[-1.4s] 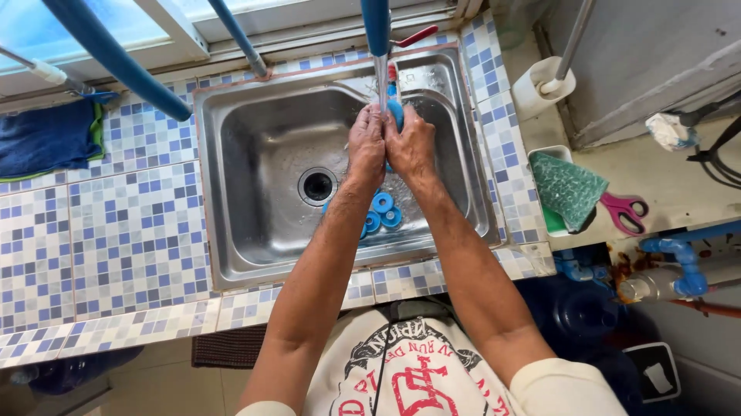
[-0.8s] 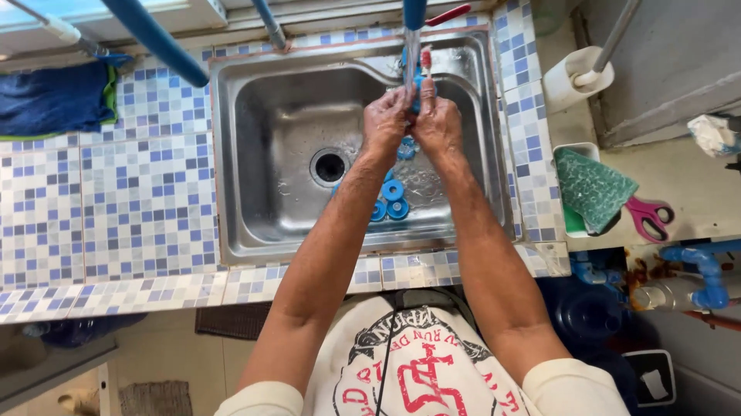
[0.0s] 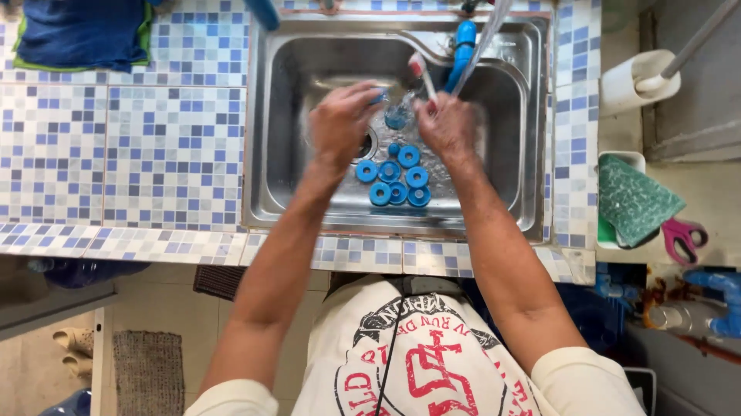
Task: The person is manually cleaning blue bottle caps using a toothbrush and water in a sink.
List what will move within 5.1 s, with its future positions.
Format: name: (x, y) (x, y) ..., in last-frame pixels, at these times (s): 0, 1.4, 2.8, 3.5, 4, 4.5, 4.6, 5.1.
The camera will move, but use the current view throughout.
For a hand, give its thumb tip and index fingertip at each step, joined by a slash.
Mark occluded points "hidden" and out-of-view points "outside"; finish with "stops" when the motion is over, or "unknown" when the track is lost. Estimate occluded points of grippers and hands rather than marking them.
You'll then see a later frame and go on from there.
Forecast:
red and white toothbrush: (427, 83) (441, 97) (418, 127) (423, 120) hidden hidden hidden (404, 125)
blue bottle cap: (379, 97) hidden hidden hidden outside stops
blue bottle cap: hidden (437, 126) (399, 125) (405, 102) hidden hidden hidden (230, 124)
left hand: (378, 100)/(378, 89) (425, 96)/(445, 115) (383, 97)/(411, 108) (395, 71)/(417, 86) (446, 48)/(459, 46) (465, 52)/(465, 46) (460, 32)/(458, 56) (248, 122)/(235, 116)
right hand: (419, 103)/(431, 113) (431, 134)/(445, 102) (424, 148)/(410, 132) (423, 137)/(422, 127) (458, 71)/(456, 71) (477, 28)/(468, 58) (470, 34)/(464, 68) (408, 135)/(415, 138)

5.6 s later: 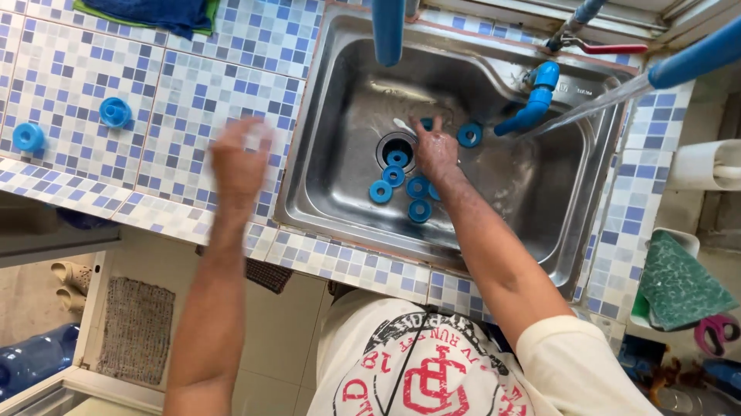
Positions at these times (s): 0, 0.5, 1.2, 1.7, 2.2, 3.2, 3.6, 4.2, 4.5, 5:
red and white toothbrush: (412, 132) (454, 162) (506, 146) (609, 74) (612, 71) (517, 157) (509, 154) (527, 126) (569, 115) (581, 80)
blue bottle cap: (397, 158) (397, 143) (398, 118) (446, 142) (466, 139) (542, 117) (528, 123) (524, 119) (532, 126) (524, 122)
blue bottle cap: (426, 125) (441, 154) (461, 191) stops
left hand: (269, 130)/(261, 118) (406, 161)/(403, 158) (392, 111)/(399, 104) (455, 133)/(456, 131) (481, 135)/(473, 123) (521, 83)/(546, 102) (510, 83)/(532, 103) (519, 86)/(542, 99) (521, 103)/(530, 98) (534, 119)/(523, 96)
right hand: (415, 146)/(413, 121) (454, 180)/(465, 162) (498, 162)/(508, 168) (611, 75)/(643, 39) (606, 83)/(645, 44) (522, 166)/(516, 171) (517, 168)/(512, 173) (518, 128)/(520, 137) (536, 114)/(522, 134) (560, 89)/(546, 112)

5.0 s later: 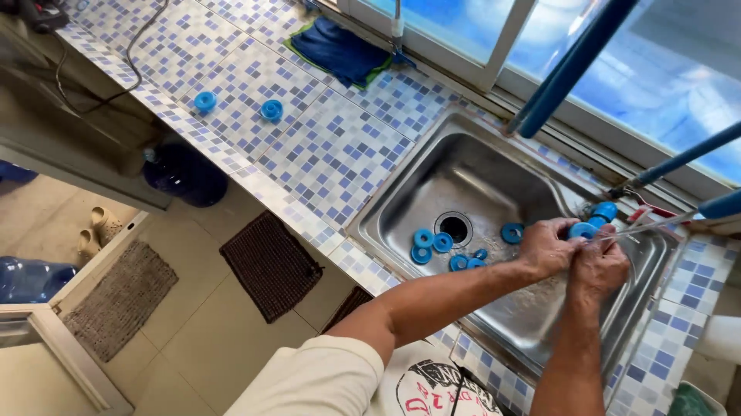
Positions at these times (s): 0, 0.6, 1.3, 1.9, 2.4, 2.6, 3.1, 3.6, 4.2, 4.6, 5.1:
red and white toothbrush: (631, 226) (535, 260) (507, 234) (537, 260) (597, 266) (636, 265) (644, 267) (644, 264) (640, 258) (632, 258) (641, 258)
blue bottle cap: (582, 232) (377, 118) (239, 129) (260, 128) stops
blue bottle cap: (512, 232) (512, 232) (506, 245) (508, 251) (559, 254) (591, 252) (599, 252) (597, 250) (594, 244) (589, 242) (597, 241)
left hand: (585, 240)/(579, 222) (362, 124)/(366, 114) (270, 140)/(270, 115) (489, 260)/(500, 234) (561, 262)/(559, 253) (593, 261)/(588, 252) (603, 264)/(597, 251) (599, 262)/(595, 250) (589, 250)/(590, 243) (587, 253)/(589, 244) (589, 252)/(597, 242)
right hand: (612, 226)/(594, 242) (531, 272)/(530, 279) (507, 255)/(512, 240) (513, 255)/(512, 261) (561, 255)/(561, 263) (596, 250)/(592, 259) (603, 251)/(599, 259) (602, 249)/(598, 257) (598, 240)/(595, 250) (592, 241)/(591, 252) (602, 240)/(597, 250)

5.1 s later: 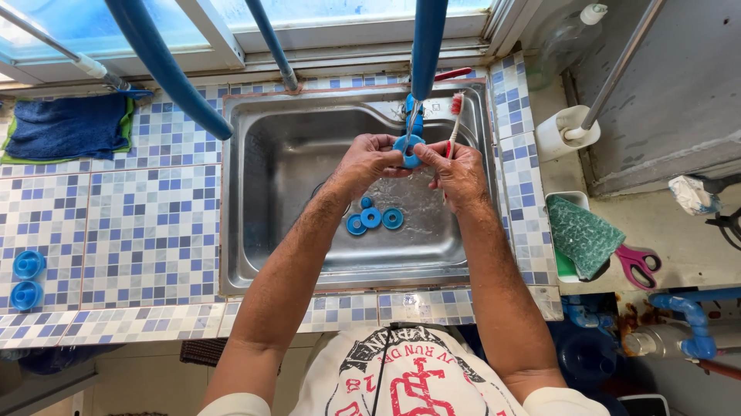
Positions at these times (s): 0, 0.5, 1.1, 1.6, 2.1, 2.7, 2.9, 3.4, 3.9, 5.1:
red and white toothbrush: (453, 135) (456, 132) (456, 137) (429, 150) (438, 156) (422, 151) (437, 160) (443, 135) (420, 169) (414, 107)
blue bottle cap: (409, 150) (412, 143) (413, 150) (393, 153) (405, 155) (407, 188) (412, 183) (396, 170) (400, 164) (387, 108)
left hand: (412, 162)/(415, 146) (401, 155)/(404, 143) (362, 164)/(361, 165) (363, 149)/(367, 155) (403, 129)/(416, 144) (402, 148)/(415, 169) (408, 150)/(421, 172) (387, 139)/(406, 156) (383, 139)/(410, 145) (395, 101)/(394, 89)
right hand: (415, 143)/(422, 151) (417, 138)/(425, 145) (416, 144)/(424, 152) (399, 156)/(406, 158) (442, 166)/(432, 163) (426, 163)/(424, 170) (425, 164)/(427, 174) (453, 150)/(442, 140) (431, 179)/(426, 174) (400, 107)/(393, 128)

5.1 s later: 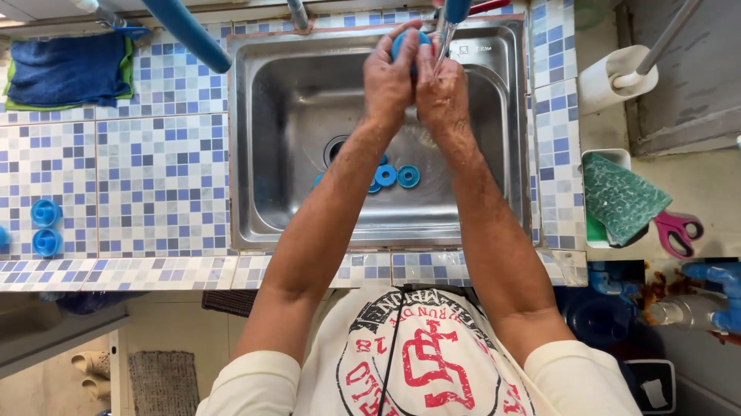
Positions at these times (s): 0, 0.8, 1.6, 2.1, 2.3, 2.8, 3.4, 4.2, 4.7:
red and white toothbrush: (440, 46) (456, 46) (409, 159) (428, 128) (399, 105) (434, 135) (413, 128) (408, 131) (410, 124)
blue bottle cap: (409, 47) hidden (159, 205) (42, 243) stops
blue bottle cap: (408, 177) (408, 177) (408, 181) (406, 156) (382, 138) (393, 127) (393, 129) (386, 109) (387, 107)
left hand: (418, 38)/(417, 24) (448, 48)/(450, 44) (163, 206)/(153, 200) (252, 154)/(255, 150) (364, 116)/(386, 123) (381, 101)/(407, 109) (382, 99)/(412, 114) (368, 88)/(403, 98) (370, 81)/(401, 90)
right hand: (424, 45)/(415, 72) (435, 38)/(424, 47) (406, 188)/(421, 163) (403, 166)/(426, 150) (379, 149)/(398, 119) (442, 147)/(430, 125) (434, 144)/(412, 128) (419, 153)/(402, 134) (422, 155)/(405, 124)

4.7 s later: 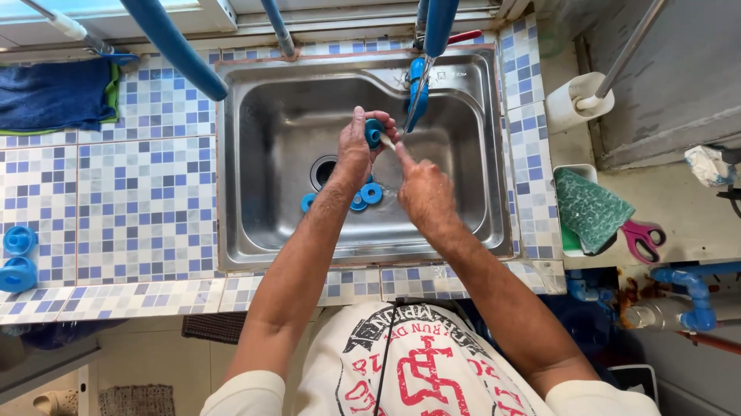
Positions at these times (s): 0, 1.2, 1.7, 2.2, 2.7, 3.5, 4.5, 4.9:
red and white toothbrush: (394, 148) (390, 140) (399, 137) (417, 142) (443, 71) (349, 85) (404, 127) (471, 118)
blue bottle cap: (373, 133) (368, 125) (379, 123) (395, 123) (415, 102) (268, 136) (23, 269) (23, 269)
blue bottle cap: (370, 193) (370, 193) (370, 193) (370, 193) (370, 193) (370, 193) (392, 145) (408, 118)
left hand: (355, 108)/(385, 116) (350, 90)/(386, 109) (356, 90)/(392, 104) (379, 85)/(406, 98) (421, 97)/(408, 76) (281, 132)/(270, 127) (376, 125)/(389, 130) (418, 99)/(424, 122)
right hand: (406, 176)/(389, 147) (402, 161)/(382, 135) (413, 159)/(395, 132) (427, 154)/(420, 150) (427, 82)/(417, 97) (360, 104)/(370, 110) (398, 148)/(399, 155) (475, 136)/(472, 134)

